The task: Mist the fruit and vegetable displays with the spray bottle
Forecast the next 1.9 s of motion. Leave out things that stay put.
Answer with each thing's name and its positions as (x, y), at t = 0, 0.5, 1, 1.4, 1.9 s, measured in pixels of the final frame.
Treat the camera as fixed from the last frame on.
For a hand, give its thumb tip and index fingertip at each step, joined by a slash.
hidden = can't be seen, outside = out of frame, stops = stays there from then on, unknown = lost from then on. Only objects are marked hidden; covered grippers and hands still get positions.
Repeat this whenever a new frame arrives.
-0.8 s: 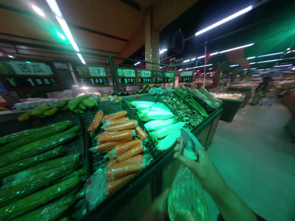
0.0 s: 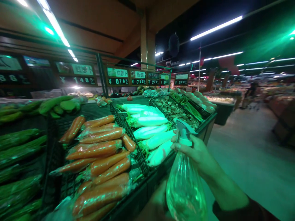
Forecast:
clear plastic spray bottle: (184, 173) (164, 138) (160, 134) (180, 135) (199, 133)
left hand: (183, 203)/(184, 189) (165, 168)/(165, 144) (168, 155)/(165, 144) (187, 160)/(180, 146) (204, 145)/(200, 141)
right hand: (173, 143)/(173, 139) (156, 118)/(156, 117) (148, 117)/(147, 115) (170, 118)/(168, 117) (190, 117)/(188, 117)

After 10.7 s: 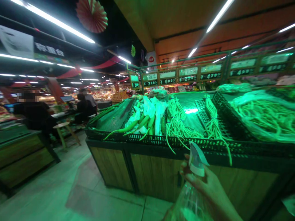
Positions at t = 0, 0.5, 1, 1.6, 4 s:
clear plastic spray bottle: (192, 195) (157, 139) (146, 127) (148, 122) (171, 123)
right hand: (185, 170)/(185, 159) (156, 127)/(158, 125) (145, 113)/(148, 114) (144, 108)/(147, 110) (168, 109)/(170, 109)

